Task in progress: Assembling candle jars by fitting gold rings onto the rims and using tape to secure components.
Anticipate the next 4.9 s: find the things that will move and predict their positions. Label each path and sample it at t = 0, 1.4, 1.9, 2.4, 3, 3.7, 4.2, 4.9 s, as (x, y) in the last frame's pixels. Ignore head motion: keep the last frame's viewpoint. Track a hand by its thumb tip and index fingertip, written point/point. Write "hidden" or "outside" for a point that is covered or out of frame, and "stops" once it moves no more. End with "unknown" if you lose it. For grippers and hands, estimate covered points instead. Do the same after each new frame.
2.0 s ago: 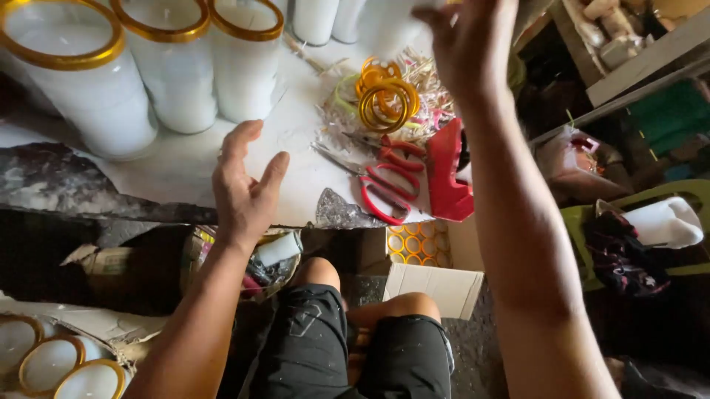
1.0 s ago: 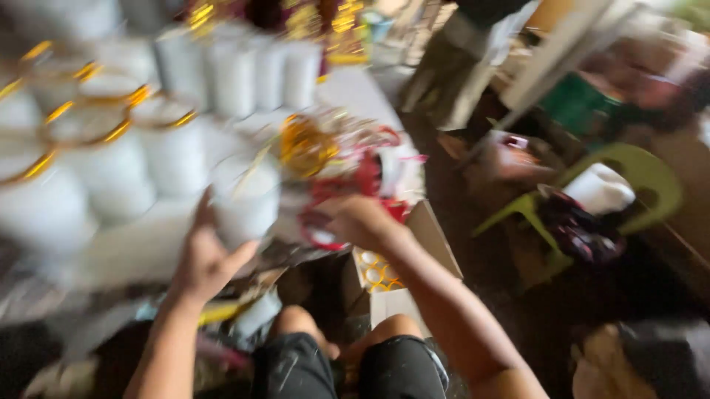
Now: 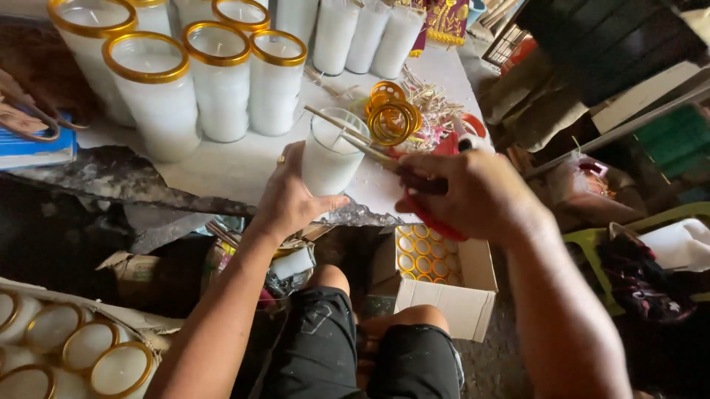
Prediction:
white candle in glass jar: (332, 155) (334, 151) (335, 152) (330, 151) (329, 149) (335, 156) (303, 229) (289, 221)
red-handled scissors: (408, 181) (387, 160) (400, 158) (381, 190) (376, 190) stops
gold ring: (392, 122) (392, 122) (392, 122) (392, 122) (396, 122) (403, 257) (396, 216) (301, 237)
thin wooden wick stick: (336, 124) (340, 107) (343, 106) hidden hidden hidden hidden hidden
left hand: (342, 201)/(311, 141) (342, 198)/(308, 144) (344, 197)/(308, 144) (346, 193)/(304, 140) (347, 192)/(305, 138) (343, 207)/(323, 152) (329, 256)/(301, 232) (266, 221)/(285, 217)
right hand: (408, 196)/(400, 164) (387, 180)/(380, 145) (410, 172)/(393, 134) (376, 202)/(376, 168) (406, 147)/(401, 142) (389, 286)/(387, 273) (384, 245)/(381, 239) (312, 264)/(327, 259)

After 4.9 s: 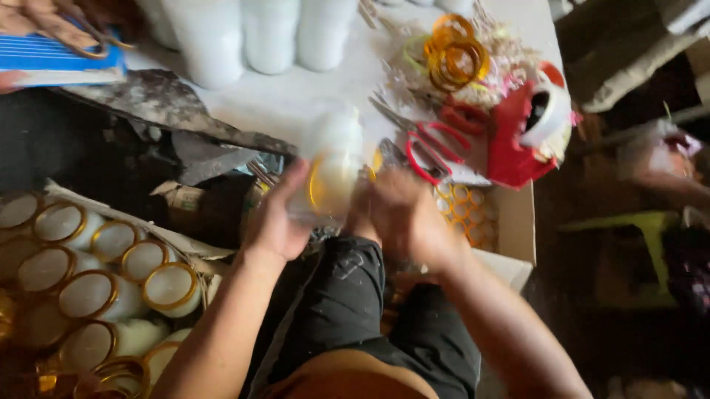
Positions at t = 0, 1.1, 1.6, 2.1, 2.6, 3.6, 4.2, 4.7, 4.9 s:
white candle in glass jar: (330, 164) (333, 172) (343, 185) (323, 177) (321, 182) (326, 170) (369, 134) (368, 145) (369, 145)
gold ring: (342, 181) (413, 67) (372, 154) (396, 95) (345, 156) (386, 121) (455, 161) (506, 141) (494, 134)
left hand: (306, 160)/(325, 160) (310, 177)/(331, 162) (306, 177)/(331, 177) (289, 175)/(337, 161) (289, 170)/(322, 165) (289, 156)/(331, 144) (330, 110)/(351, 103) (336, 120)/(355, 111) (334, 121)/(352, 108)
right hand: (350, 211)/(366, 208) (395, 110)/(388, 118) (383, 163)/(376, 166) (399, 122)/(385, 112) (365, 176)/(358, 172) (372, 167)/(365, 158) (432, 176)/(416, 168) (455, 170)/(443, 156) (449, 163)/(436, 150)

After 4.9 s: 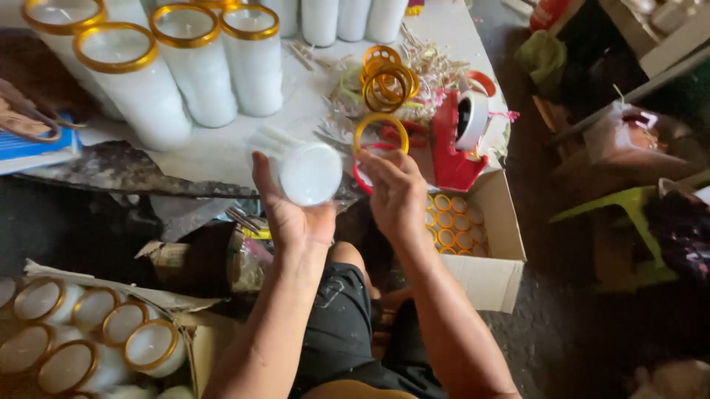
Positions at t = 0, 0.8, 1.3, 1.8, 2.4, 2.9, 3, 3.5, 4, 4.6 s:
white candle in glass jar: (300, 168) (300, 173) (303, 166) (285, 193) (271, 209) (272, 221) (272, 226) (307, 135) (299, 139) (304, 142)
gold ring: (380, 137) (357, 144) (328, 187) (404, 169) (275, 224) (332, 120) (343, 124) (368, 110) (292, 100) (303, 110)
left hand: (258, 152)/(280, 138) (258, 163)/(285, 158) (298, 178)/(277, 156) (239, 184)/(276, 167) (235, 205)/(266, 190) (249, 221)/(265, 214) (251, 224)/(261, 212) (331, 174)/(288, 111) (321, 150)/(264, 72) (314, 155)/(289, 88)
right hand: (373, 170)/(356, 161) (349, 180)/(335, 169) (333, 215)/(326, 204) (388, 198)/(381, 190) (300, 226)/(302, 240) (327, 160)/(328, 155) (335, 153)/(332, 141) (373, 138)/(370, 132) (300, 122)/(300, 120) (315, 132)/(310, 97)

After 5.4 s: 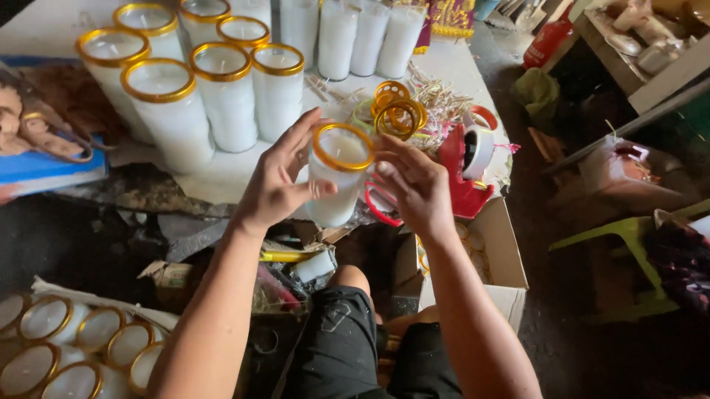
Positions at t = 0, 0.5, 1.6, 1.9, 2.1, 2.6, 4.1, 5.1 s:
gold ring: (343, 146) (340, 149) (337, 148) (337, 148) (337, 148) (337, 148) (347, 149) (326, 149)
left hand: (343, 194)/(320, 111) (338, 192)/(326, 128) (458, 188)/(483, 212) (470, 189)/(484, 207) (478, 197)/(482, 208) (354, 206)/(360, 204) (369, 170)/(327, 118) (349, 200)/(299, 119)
right hand: (371, 167)/(377, 138) (359, 165)/(364, 134) (505, 203)/(543, 171) (505, 357)/(547, 337) (478, 347)/(506, 322) (470, 259)/(479, 247) (433, 215)/(441, 199) (365, 176)/(363, 132)

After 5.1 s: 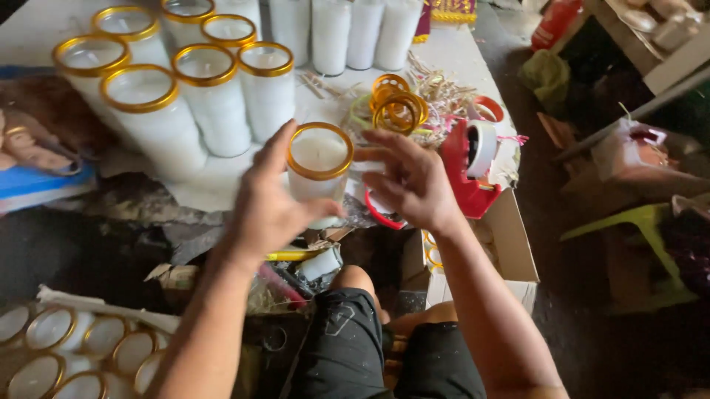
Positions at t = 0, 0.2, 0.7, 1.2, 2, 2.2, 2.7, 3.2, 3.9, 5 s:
gold ring: (319, 151) (319, 152) (308, 152) (317, 146) (312, 138) (314, 136) (316, 138) (322, 144) stops
left hand: (345, 203)/(290, 120) (353, 192)/(297, 118) (328, 204)/(319, 120) (333, 189)/(318, 109) (313, 187)/(288, 119) (352, 170)/(293, 116) (345, 165)/(298, 117) (344, 198)/(330, 125) (335, 193)/(277, 147) (493, 197)/(495, 210)
right hand: (362, 177)/(359, 131) (363, 209)/(362, 171) (344, 159)/(334, 142) (366, 195)/(367, 196) (349, 149)/(348, 133) (358, 138)/(349, 119) (318, 158)/(340, 110) (356, 138)/(345, 120) (397, 166)/(414, 128) outside

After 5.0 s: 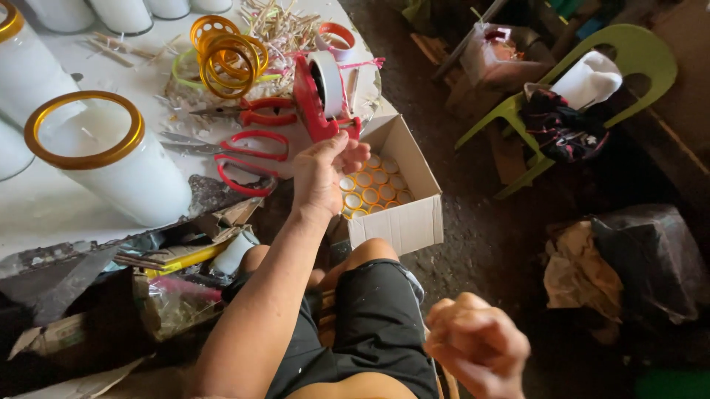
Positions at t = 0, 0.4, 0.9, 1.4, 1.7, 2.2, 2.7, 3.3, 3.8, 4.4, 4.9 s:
white candle in glass jar: (114, 161) (114, 161) (114, 161) (114, 161) (126, 151) (134, 155) (109, 183) (87, 145) (74, 148) (84, 160) (97, 161)
gold ring: (84, 130) (84, 130) (84, 130) (84, 130) (97, 128) (108, 131) (78, 156) (58, 120) (45, 126) (54, 134) (68, 139)
left hand: (347, 130)/(354, 142) (313, 156)/(322, 167) outside (43, 103)/(27, 101) (166, 172)/(13, 109) (180, 163)/(48, 108) (112, 212)/(56, 107) (139, 175)/(9, 123) (142, 151)/outside (129, 192)/(41, 118) (139, 181)/(27, 111)
right hand: (428, 347)/(453, 328) (415, 282)/(421, 263) (309, 177)/(297, 171) (299, 181)/(285, 170) (283, 249)/(281, 241) (306, 234)/(302, 250) (142, 107)/(125, 99) (177, 163)/(171, 140) (124, 216)/(112, 207) (114, 136)/(133, 92) (133, 101)/(112, 83)

